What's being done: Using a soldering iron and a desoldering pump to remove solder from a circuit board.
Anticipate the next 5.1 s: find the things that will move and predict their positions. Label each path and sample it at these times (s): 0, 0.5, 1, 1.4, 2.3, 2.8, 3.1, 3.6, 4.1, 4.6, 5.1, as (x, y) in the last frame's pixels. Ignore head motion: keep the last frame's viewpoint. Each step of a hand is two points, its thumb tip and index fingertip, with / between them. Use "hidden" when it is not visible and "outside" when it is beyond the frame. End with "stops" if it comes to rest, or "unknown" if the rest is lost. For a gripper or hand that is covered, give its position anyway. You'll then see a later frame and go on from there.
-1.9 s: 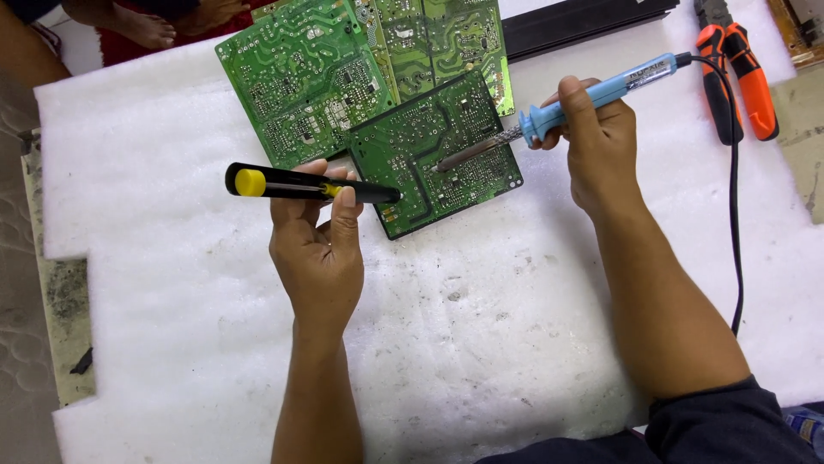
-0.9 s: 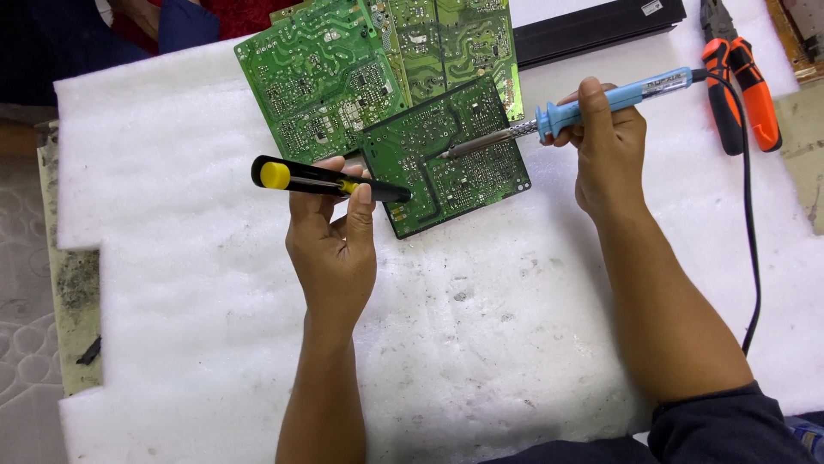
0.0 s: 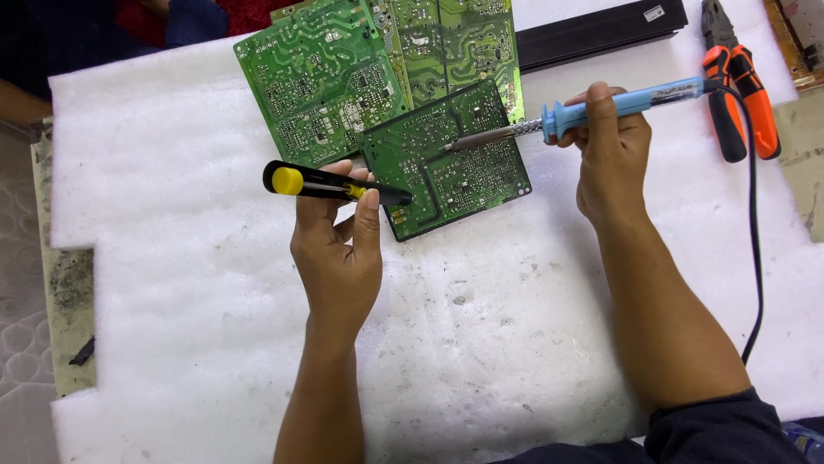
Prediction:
blue soldering iron: (577, 115) (540, 126) (545, 127) (579, 122) (605, 116) (585, 123) (558, 132) (542, 137) (551, 137) (556, 119) (551, 128)
black and yellow desoldering pump: (336, 187) (334, 187) (335, 188) (334, 189) (336, 189) (334, 188) (332, 187) (331, 186) (314, 184) (325, 174) (318, 171)
left hand: (366, 195)/(346, 169) (366, 195)/(345, 169) (366, 196)/(344, 169) (368, 197)/(345, 169) (370, 197)/(345, 169) (369, 196)/(344, 168) (368, 195)/(343, 168) (366, 196)/(342, 167) (349, 190)/(323, 164) (290, 182)/(297, 171) (288, 179)/(291, 167)
right hand: (598, 86)/(564, 106) (555, 100)/(527, 115) (553, 104)/(526, 124) (586, 89)/(566, 115) (616, 82)/(593, 110) (593, 89)/(570, 120) (566, 99)/(545, 129) (548, 108)/(528, 135) (557, 106)/(536, 130) (588, 92)/(556, 118) (571, 101)/(542, 122)

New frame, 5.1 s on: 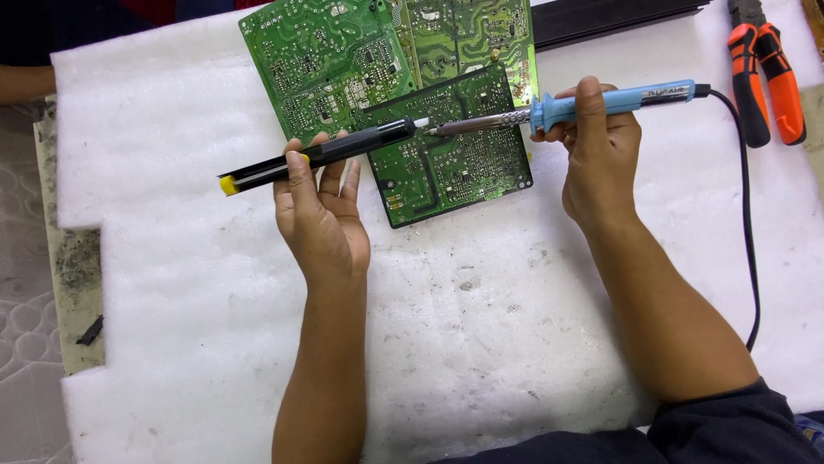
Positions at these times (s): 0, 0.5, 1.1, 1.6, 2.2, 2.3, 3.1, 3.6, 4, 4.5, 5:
blue soldering iron: (566, 110) (586, 105) (617, 90) (633, 84) (569, 93) (554, 98) (555, 113) (543, 108) (527, 123) (539, 120) (552, 98)
black and yellow desoldering pump: (323, 152) (323, 152) (326, 151) (314, 152) (298, 151) (298, 151) (292, 155) (292, 154) (295, 156) (298, 155) (316, 150)
left hand: (292, 160)/(296, 148) (307, 155)/(300, 146) (329, 155)/(311, 137) (325, 155)/(302, 137) (318, 155)/(289, 137) (317, 155)/(287, 136) (314, 157)/(283, 138) (315, 156)/(285, 138) (319, 157)/(288, 139) (321, 157)/(290, 138) (288, 159)/(288, 148)
right hand: (589, 81)/(557, 104) (607, 70)/(579, 98) (649, 57)/(617, 85) (663, 51)/(627, 80) (589, 69)/(563, 88) (574, 75)/(549, 89) (556, 90)/(542, 101) (548, 89)/(530, 100) (528, 103)/(511, 117) (544, 96)/(525, 110) (592, 75)/(556, 95)

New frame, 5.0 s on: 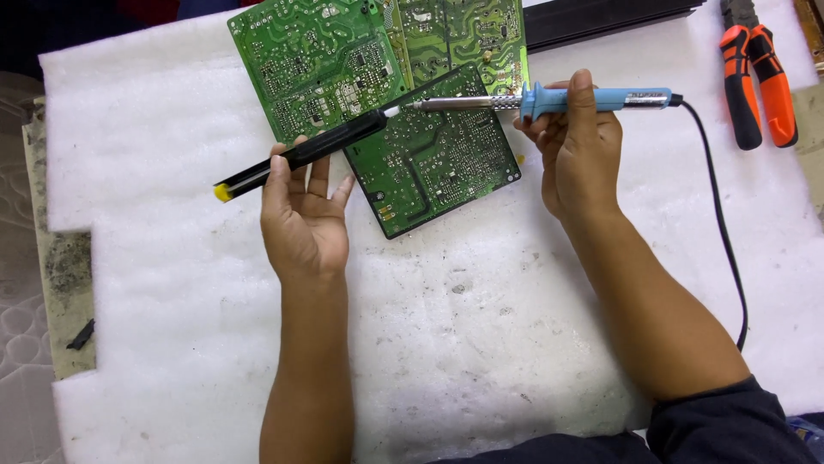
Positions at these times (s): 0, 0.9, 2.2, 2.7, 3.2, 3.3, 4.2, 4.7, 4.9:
blue soldering iron: (543, 101) (526, 125) (545, 130) (564, 125) (583, 114) (581, 110) (575, 109) (581, 105) (573, 110)
black and yellow desoldering pump: (306, 152) (246, 161) (271, 162) (291, 165) (306, 165) stops
left hand: (278, 162)/(279, 150) (253, 160)/(234, 146) (305, 165)/(274, 143) (326, 170)/(294, 143) (339, 171)/(309, 143) (336, 170)/(307, 142) stops
right hand: (583, 77)/(547, 97) (546, 108)/(518, 114) (548, 109)/(528, 121) (570, 95)/(548, 114) (592, 84)/(569, 103) (592, 81)/(572, 101) (587, 80)/(566, 100) (599, 71)/(574, 97) (587, 76)/(564, 102)

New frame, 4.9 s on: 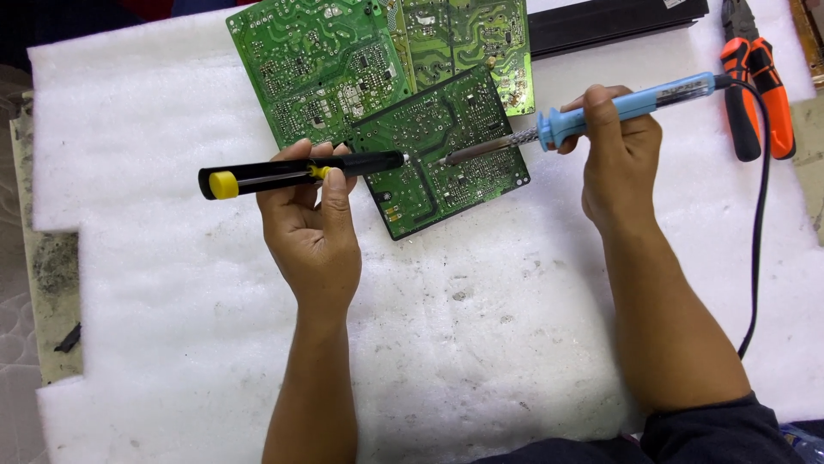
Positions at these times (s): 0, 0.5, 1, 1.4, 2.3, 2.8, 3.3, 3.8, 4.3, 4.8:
blue soldering iron: (579, 120) (581, 117) (579, 113) (569, 109) (542, 140) (559, 132) (554, 133) (541, 134) (558, 130) (527, 141)
black and yellow desoldering pump: (303, 170) (306, 169) (308, 170) (308, 157) (315, 139) stops
left hand: (336, 178)/(306, 148) (338, 177)/(308, 149) (339, 177)/(311, 148) (276, 167)/(279, 151) (277, 159)/(285, 139) stops
right hand: (594, 87)/(570, 111) (594, 86)/(569, 111) (600, 82)/(572, 108) (601, 82)/(564, 106) (556, 120)/(530, 128) (573, 111)/(543, 126) (572, 106)/(543, 125) (558, 106)/(529, 124) (579, 100)/(548, 120) (540, 117)/(515, 136)

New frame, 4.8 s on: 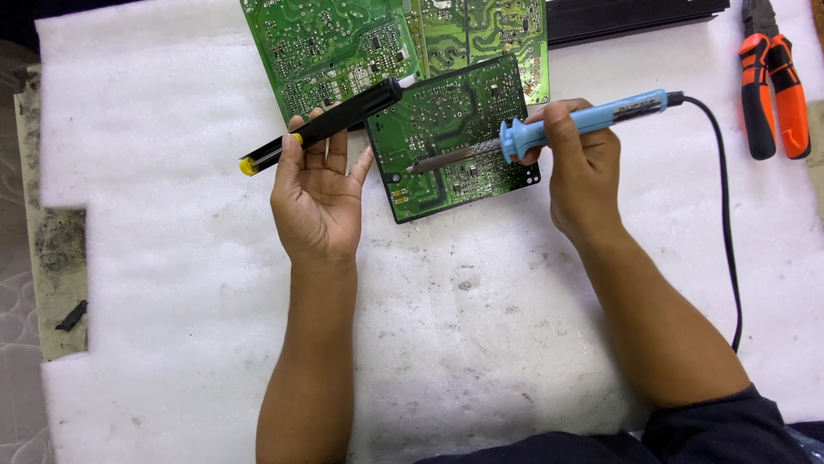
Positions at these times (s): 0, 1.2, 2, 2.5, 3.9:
blue soldering iron: (541, 130) (552, 136) (604, 118) (605, 113) (624, 99)
black and yellow desoldering pump: (327, 124) (331, 126) (330, 125) (331, 125) (341, 135)
left hand: (287, 141)/(295, 123) (291, 140)/(300, 124) (293, 142)/(299, 125) (293, 143)/(298, 126) (332, 140)/(319, 120)
right hand: (556, 106)/(528, 125) (554, 116)/(528, 131) (611, 85)/(585, 110) (617, 78)/(591, 104) (649, 61)/(617, 89)

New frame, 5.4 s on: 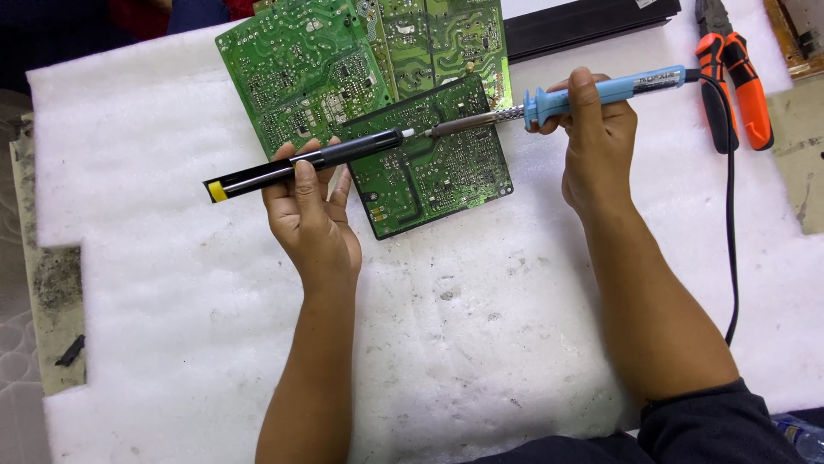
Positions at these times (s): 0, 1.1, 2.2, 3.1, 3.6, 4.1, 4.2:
blue soldering iron: (559, 102) (509, 131) (517, 125) (544, 121) (500, 143) (530, 119) (533, 121)
left hand: (302, 167)/(290, 149) (277, 168)/(279, 160) stops
right hand: (581, 69)/(553, 96) (520, 108)/(494, 122) (532, 102)/(510, 114) (554, 91)/(531, 111) (506, 119)/(488, 135) (545, 91)/(521, 110) (549, 92)/(523, 110)

